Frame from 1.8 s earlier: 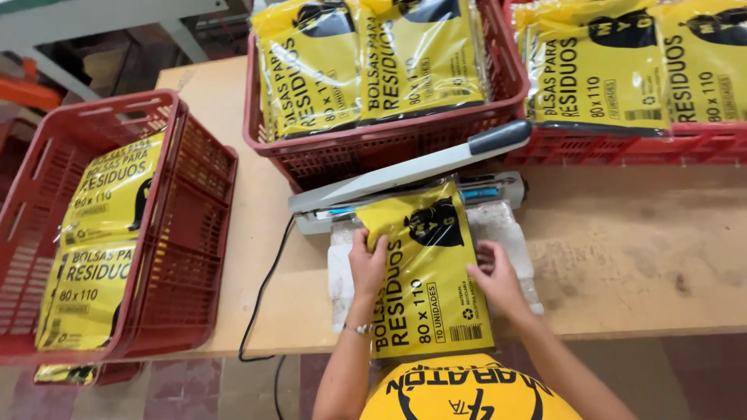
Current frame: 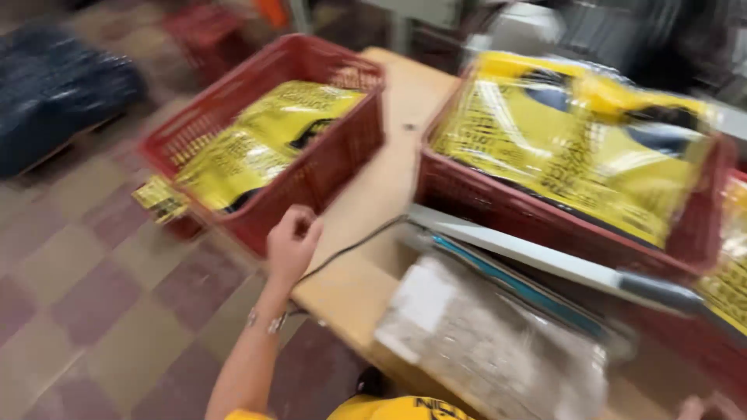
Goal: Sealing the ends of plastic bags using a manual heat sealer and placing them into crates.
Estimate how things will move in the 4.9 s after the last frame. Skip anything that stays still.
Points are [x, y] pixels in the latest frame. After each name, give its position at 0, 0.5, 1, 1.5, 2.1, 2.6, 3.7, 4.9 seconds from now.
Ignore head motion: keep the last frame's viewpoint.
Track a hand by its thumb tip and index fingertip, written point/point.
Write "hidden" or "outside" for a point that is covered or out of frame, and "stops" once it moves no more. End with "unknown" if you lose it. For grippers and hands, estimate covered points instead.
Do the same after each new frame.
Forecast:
yellow pack of trash bags: [228, 169] [228, 169] [228, 173] [225, 163] [410, 267] [483, 356] [473, 353] [477, 347]
grey heat sealer lever with black handle: [554, 257] [554, 257] [554, 257] [554, 257] [554, 257] [554, 257] [554, 257] [527, 268]
left hand: [321, 222]/[312, 223] [278, 163]/[291, 165] [270, 165]/[295, 167] [210, 126]/[230, 116] [357, 228]/[349, 208] [459, 292]/[456, 289] [442, 255]/[438, 255] [527, 373]/[531, 327]
right hand: [716, 385]/[737, 383] [469, 343]/[476, 334] [462, 339]/[469, 331] [448, 339]/[448, 333] [452, 303]/[481, 276] [534, 348]/[545, 348] [556, 318]/[557, 318] [526, 248]/[538, 266]

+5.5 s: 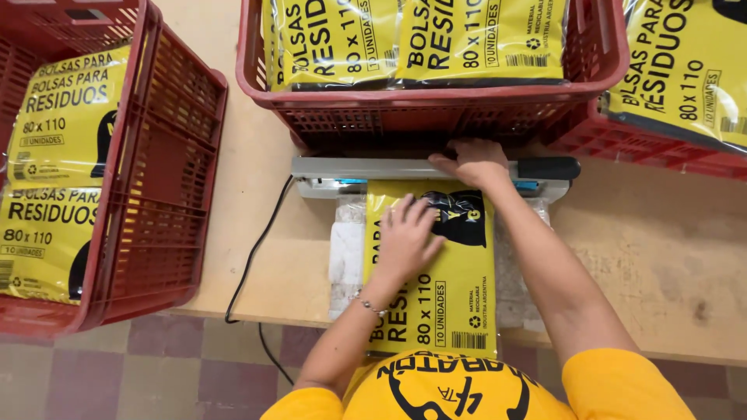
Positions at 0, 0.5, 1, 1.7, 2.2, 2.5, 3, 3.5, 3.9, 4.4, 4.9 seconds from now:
yellow pack of trash bags: [431, 266] [433, 265] [433, 264] [435, 268] [440, 271] [449, 273] [598, 255] outside hidden hidden hidden
grey heat sealer lever with black handle: [434, 168] [438, 171] [438, 173] [438, 172] [450, 163] [454, 155] stops
left hand: [443, 238]/[436, 211] [390, 223]/[364, 208] [393, 218]/[378, 224] [398, 218]/[379, 222] [397, 220]/[379, 219] [400, 230]/[395, 224] [484, 268]/[484, 243] unknown
right hand: [429, 158]/[453, 153] [432, 161]/[453, 155] [433, 163]/[454, 155] [431, 163]/[453, 156] [463, 122]/[453, 132] [501, 228]/[511, 205] [620, 287]/[634, 274] outside [632, 195]/[643, 187] [448, 253]/[446, 251] [424, 249]/[423, 247]

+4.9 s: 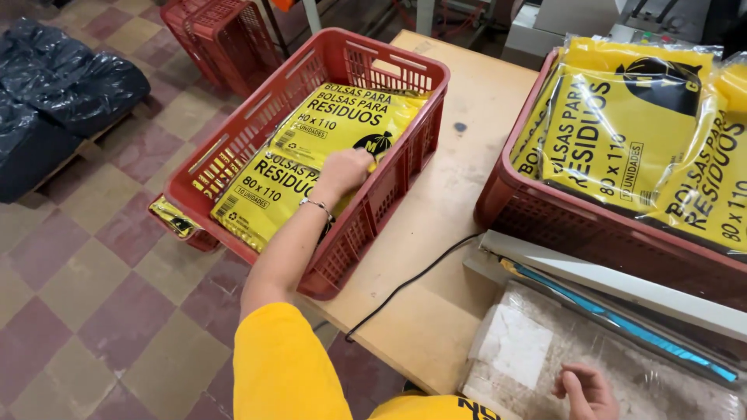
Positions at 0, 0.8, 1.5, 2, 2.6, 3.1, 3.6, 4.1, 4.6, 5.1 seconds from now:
yellow pack of trash bags: [278, 198] [538, 351] outside outside [573, 409] [572, 407] [576, 406] [571, 405] [562, 402] [566, 401]
left hand: [364, 163]/[362, 169] [575, 195]/[551, 224] [624, 348]/[590, 311] [565, 318]/[566, 318] [572, 303]/[563, 290] outside/[593, 370] outside/[591, 369] outside/[592, 370] [572, 373]/[565, 334] [527, 313]/[515, 307]
right hand: [568, 373]/[566, 369] outside/[546, 312] outside [665, 388]/[673, 378] [641, 367]/[651, 354] [669, 350]/[660, 333] [687, 368]/[673, 355] [677, 349]/[670, 348] [653, 370]/[651, 370] [664, 369]/[663, 366]

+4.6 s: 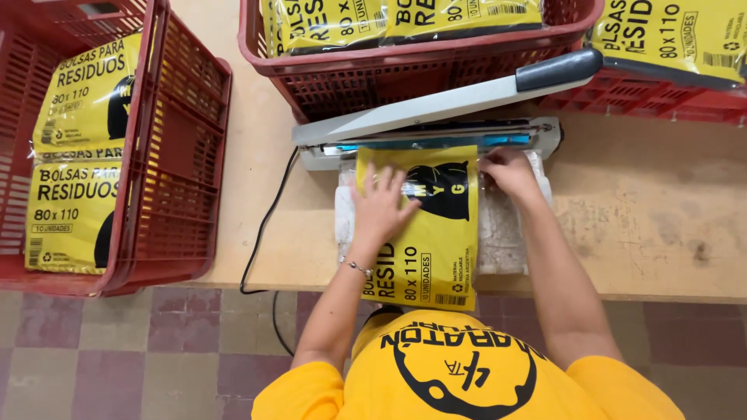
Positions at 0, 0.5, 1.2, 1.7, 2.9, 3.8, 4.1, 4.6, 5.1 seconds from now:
grey heat sealer lever with black handle: [447, 102] [447, 102] [447, 102] [447, 102] [432, 127] stops
left hand: [417, 201]/[404, 173] [374, 173]/[366, 174] [361, 166]/[360, 170] [361, 157]/[357, 163] [361, 157]/[359, 163] [376, 172]/[364, 181] [375, 172]/[364, 181] [392, 191]/[362, 180] [393, 188]/[361, 176]
right hand: [477, 161]/[479, 162] [486, 155]/[487, 153] [487, 154]/[492, 151] [480, 157]/[483, 152] [438, 106]/[456, 115] [431, 119]/[451, 113] [429, 122]/[450, 113] [429, 122]/[450, 114] [436, 107]/[446, 105]

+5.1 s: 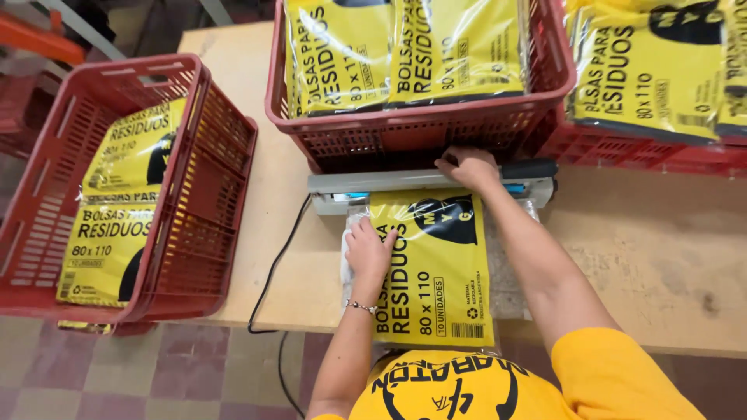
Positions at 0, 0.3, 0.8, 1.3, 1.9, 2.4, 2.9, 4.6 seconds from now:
yellow pack of trash bags: [431, 268] [433, 273] [486, 266] [572, 270] [627, 273] hidden hidden [718, 68]
grey heat sealer lever with black handle: [432, 177] [438, 166] [430, 156] stops
left hand: [396, 233]/[367, 221] [393, 230]/[371, 225] [425, 245]/[416, 246] [490, 197]/[493, 188] [585, 205]/[566, 202] [447, 252]/[435, 269] [195, 257]/[206, 275] unknown
right hand: [435, 160]/[445, 158] [451, 160]/[445, 153] [501, 287]/[516, 266] [585, 302]/[590, 289] [646, 307]/[648, 297] unknown

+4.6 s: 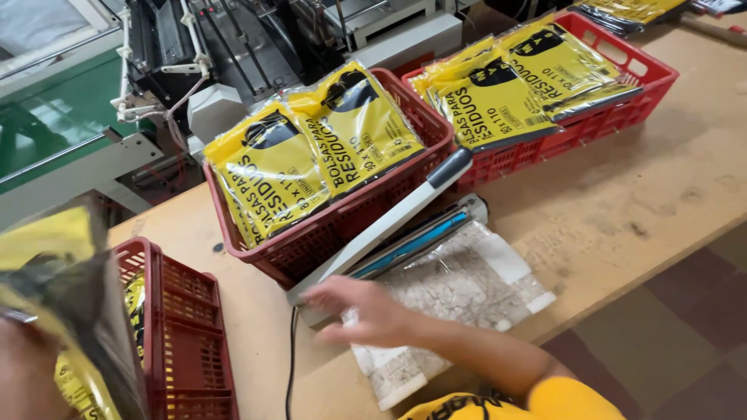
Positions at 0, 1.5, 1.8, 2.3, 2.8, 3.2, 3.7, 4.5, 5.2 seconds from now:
grey heat sealer lever with black handle: [383, 228] [383, 228] [383, 228] [383, 228] [382, 216] [383, 240] [389, 243] stops
right hand: [324, 337]/[311, 301] [437, 240]/[440, 235] [435, 234]/[436, 224] [436, 236]/[435, 231] [374, 197]/[377, 202] [384, 219]/[396, 219] [389, 223]/[404, 222] stops

